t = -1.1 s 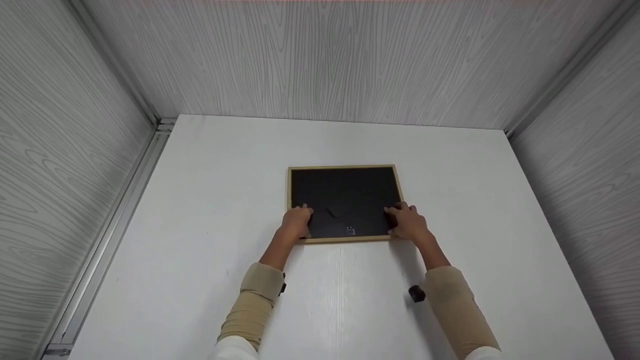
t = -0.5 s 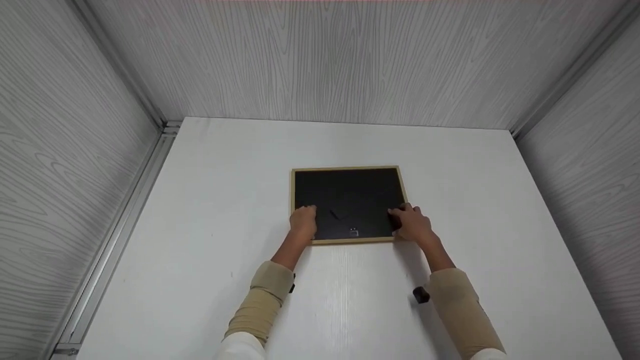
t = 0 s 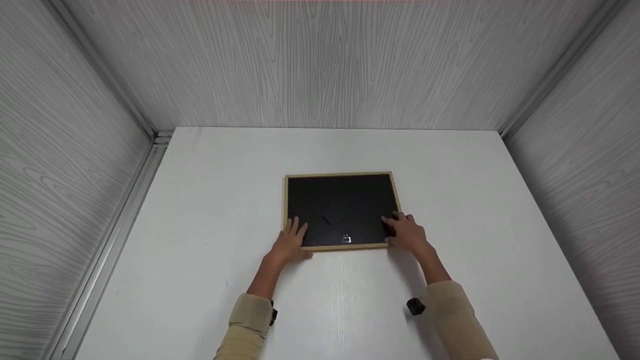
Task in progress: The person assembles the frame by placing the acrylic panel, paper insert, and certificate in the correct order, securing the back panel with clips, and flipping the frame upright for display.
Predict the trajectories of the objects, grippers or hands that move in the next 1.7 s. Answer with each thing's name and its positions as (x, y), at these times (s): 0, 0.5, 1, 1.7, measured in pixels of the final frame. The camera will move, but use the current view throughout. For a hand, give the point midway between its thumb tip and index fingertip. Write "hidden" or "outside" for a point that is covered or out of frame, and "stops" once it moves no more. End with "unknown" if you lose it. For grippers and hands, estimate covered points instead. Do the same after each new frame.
left hand: (305, 232) (296, 216) (288, 215) unknown
right hand: (379, 222) (364, 234) (364, 216) unknown

